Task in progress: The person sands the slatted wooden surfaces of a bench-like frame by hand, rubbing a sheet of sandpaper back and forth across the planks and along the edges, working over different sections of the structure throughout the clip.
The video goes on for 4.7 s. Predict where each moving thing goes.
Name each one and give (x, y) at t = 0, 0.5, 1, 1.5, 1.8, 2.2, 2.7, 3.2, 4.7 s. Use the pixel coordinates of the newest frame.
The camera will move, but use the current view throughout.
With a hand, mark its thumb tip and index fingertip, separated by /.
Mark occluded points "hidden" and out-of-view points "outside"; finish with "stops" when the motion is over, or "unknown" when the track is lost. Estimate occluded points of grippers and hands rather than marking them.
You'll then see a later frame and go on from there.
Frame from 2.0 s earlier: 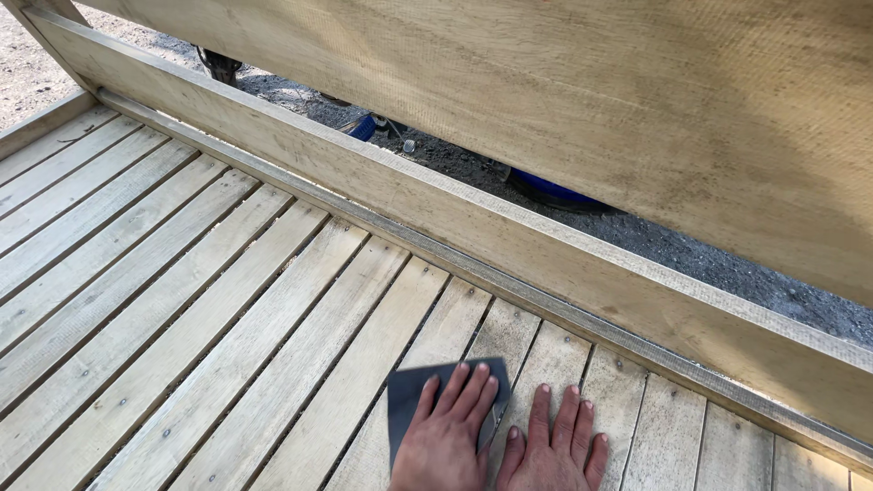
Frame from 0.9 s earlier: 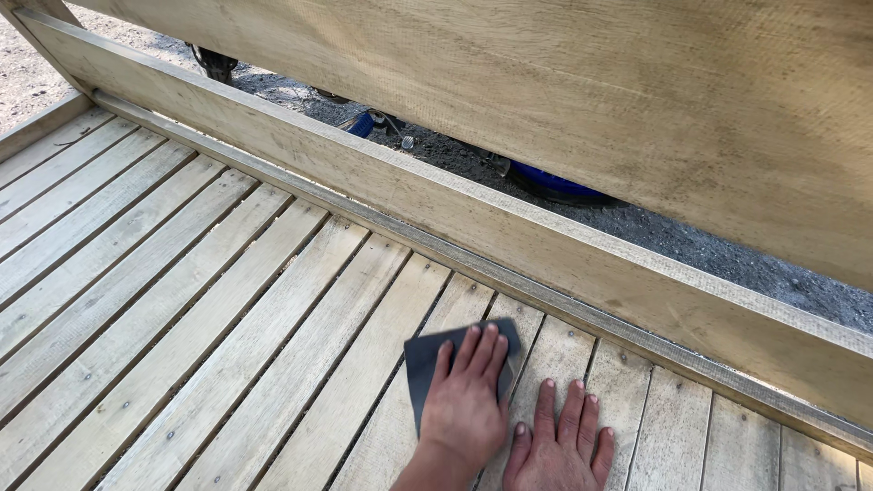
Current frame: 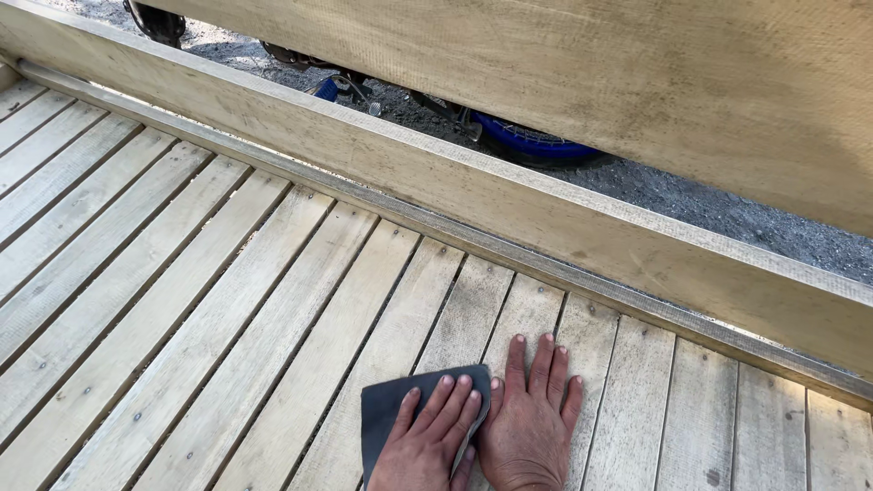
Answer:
dark gray folded sandpaper sheet: (417, 417) (437, 385) (446, 334) (435, 335) outside (411, 332) outside (359, 467) outside
left hand: (476, 446)/(476, 387) (490, 414)/(485, 361) (497, 353)/(483, 304) (488, 366)/(471, 309) (460, 466)/(459, 449) (459, 356)/(451, 309) (420, 486)/(430, 445) (410, 477)/(413, 431) outside/(577, 477)
right hand: (498, 383)/(524, 334) (503, 382)/(528, 336) (510, 378)/(532, 335) (509, 375)/(532, 334) (509, 372)/(530, 332) (506, 372)/(528, 332) (509, 373)/(530, 334) (508, 369)/(530, 329) (626, 399)/(645, 361)

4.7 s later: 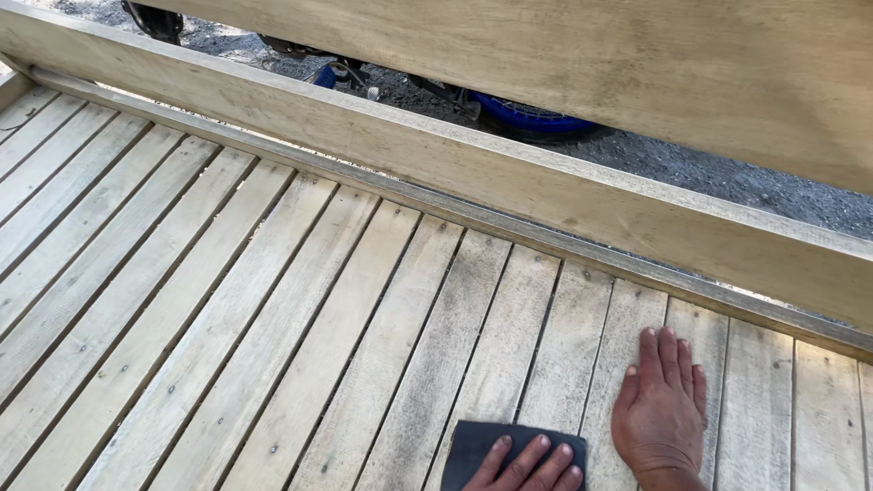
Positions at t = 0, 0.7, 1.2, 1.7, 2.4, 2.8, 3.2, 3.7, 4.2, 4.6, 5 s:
dark gray folded sandpaper sheet: (513, 465) (491, 347) (433, 392) (421, 401) (403, 413) (394, 458) (408, 348) (458, 374) (443, 420) (427, 453) (454, 399)
left hand: outside/(584, 442) (546, 373)/(535, 310) (484, 395)/(483, 342) unknown
right hand: (633, 367)/(651, 330) (606, 363)/(629, 326) (600, 364)/(622, 326) (598, 358)/(621, 321) (607, 354)/(630, 314) (607, 353)/(629, 315) (606, 352)/(628, 314) (604, 351)/(626, 313) (608, 351)/(630, 313) stops

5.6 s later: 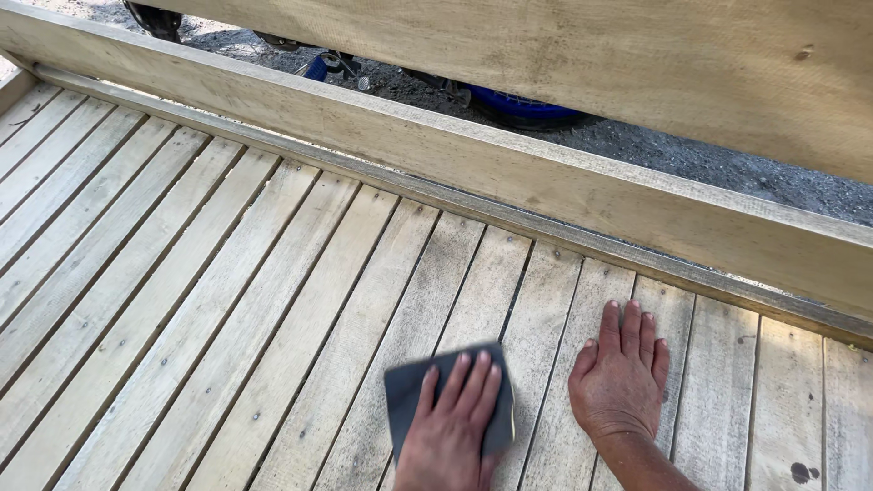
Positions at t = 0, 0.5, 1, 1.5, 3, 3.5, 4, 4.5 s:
dark gray folded sandpaper sheet: (447, 402) (458, 305) (399, 426) (408, 475) (274, 393) (213, 425) (170, 418) outside
left hand: (493, 437)/(489, 373) (512, 327)/(503, 270) (448, 456)/(448, 389) (474, 457)/(483, 421) (331, 391)/(312, 338) (283, 407)/(245, 359) (226, 365)/(169, 349) (106, 448)/(31, 452)
right hand: (591, 342)/(618, 302) (591, 344)/(620, 304) (593, 343)/(620, 302) (595, 343)/(622, 302) (415, 335)/(428, 286) (299, 329)/(300, 281) (286, 307)/(287, 255) (288, 306)/(281, 262)

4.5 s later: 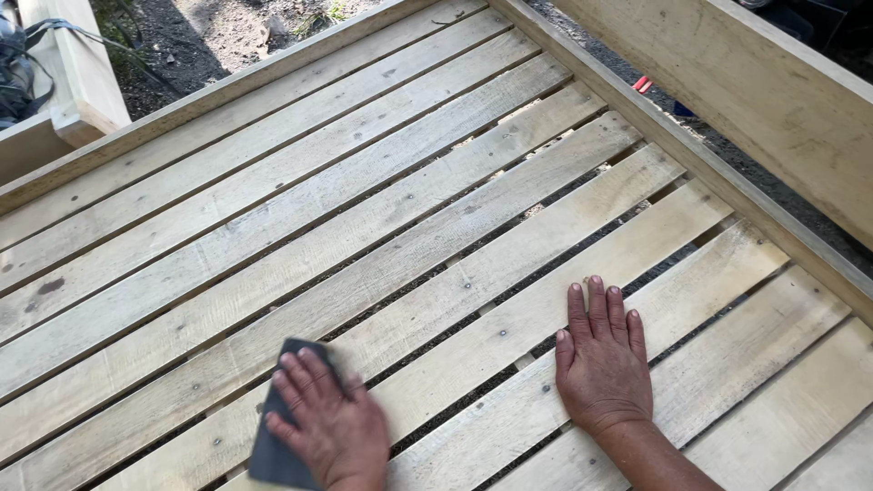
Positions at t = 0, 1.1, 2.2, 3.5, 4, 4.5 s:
dark gray folded sandpaper sheet: (300, 416) (183, 461) (278, 390) outside outside (138, 480)
left hand: (355, 366)/(306, 334) (245, 400)/(192, 382) (328, 370)/(301, 322) (164, 433)/(127, 411) (117, 472)/(84, 445) (190, 439)/(162, 399)
right hand: (562, 333)/(579, 283) (489, 330)/(510, 281) (491, 337)/(507, 289) (489, 311)/(492, 263) (349, 357)/(348, 308) (320, 368)/(308, 317)

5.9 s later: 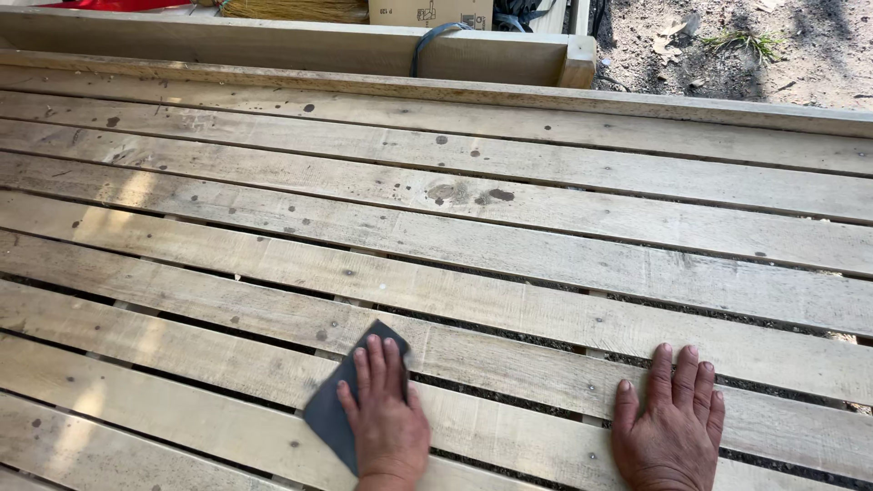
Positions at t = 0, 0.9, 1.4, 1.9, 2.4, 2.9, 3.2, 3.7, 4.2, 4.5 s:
dark gray folded sandpaper sheet: (356, 396) (401, 380) (513, 359) (567, 366) (477, 343) (365, 322) (441, 325) (476, 302) (381, 303) (544, 299)
left hand: (409, 390)/(385, 341) (457, 377)/(444, 328) (555, 391)/(559, 335) (614, 392)/(611, 342) (530, 361)/(519, 306) (422, 314)/(399, 278) (484, 348)/(486, 302) (530, 308)/(517, 257) (434, 291)/(415, 253) (573, 320)/(594, 273)
right hand: (626, 379)/(669, 344) (617, 390)/(653, 356) (601, 405)/(640, 371) (598, 403)/(629, 373) (623, 399)/(657, 366) (620, 384)/(661, 352) (618, 382)/(658, 351) (603, 368)/(658, 339) (598, 377)/(650, 347) (599, 388)/(653, 356)

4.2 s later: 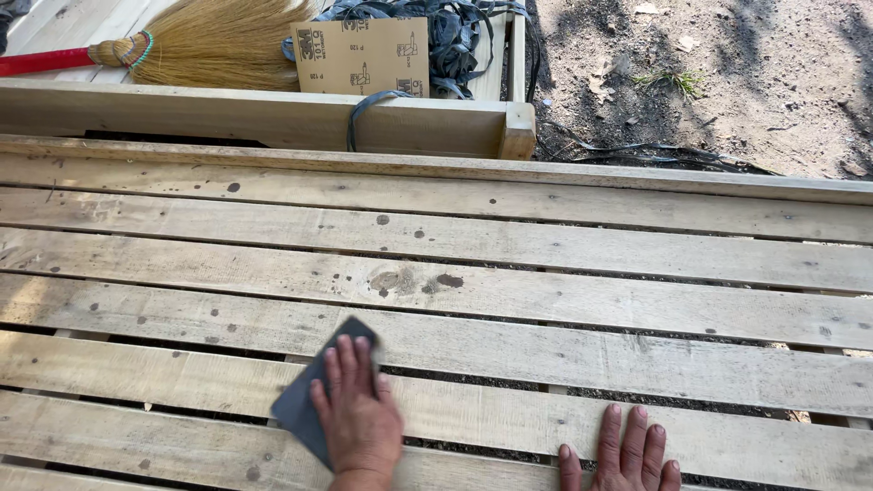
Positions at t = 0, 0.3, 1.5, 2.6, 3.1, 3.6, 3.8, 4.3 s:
dark gray folded sandpaper sheet: (326, 391) (501, 365) (449, 386) (434, 423) (402, 400) (493, 411) (510, 404) (498, 377)
left hand: (385, 369)/(361, 329) (533, 386)/(549, 335) (489, 418)/(483, 360) (483, 452)/(468, 385) (414, 363)/(414, 377) (506, 383)/(490, 389) (533, 390)/(509, 390) (522, 414)/(504, 359)
right hand: (563, 439)/(611, 402) (565, 450)/(615, 412) (583, 463)/(623, 432) (570, 445)/(607, 410) (553, 444)/(591, 409) (535, 450)/(578, 388) (492, 479)/(527, 414) (521, 413)/(533, 387)

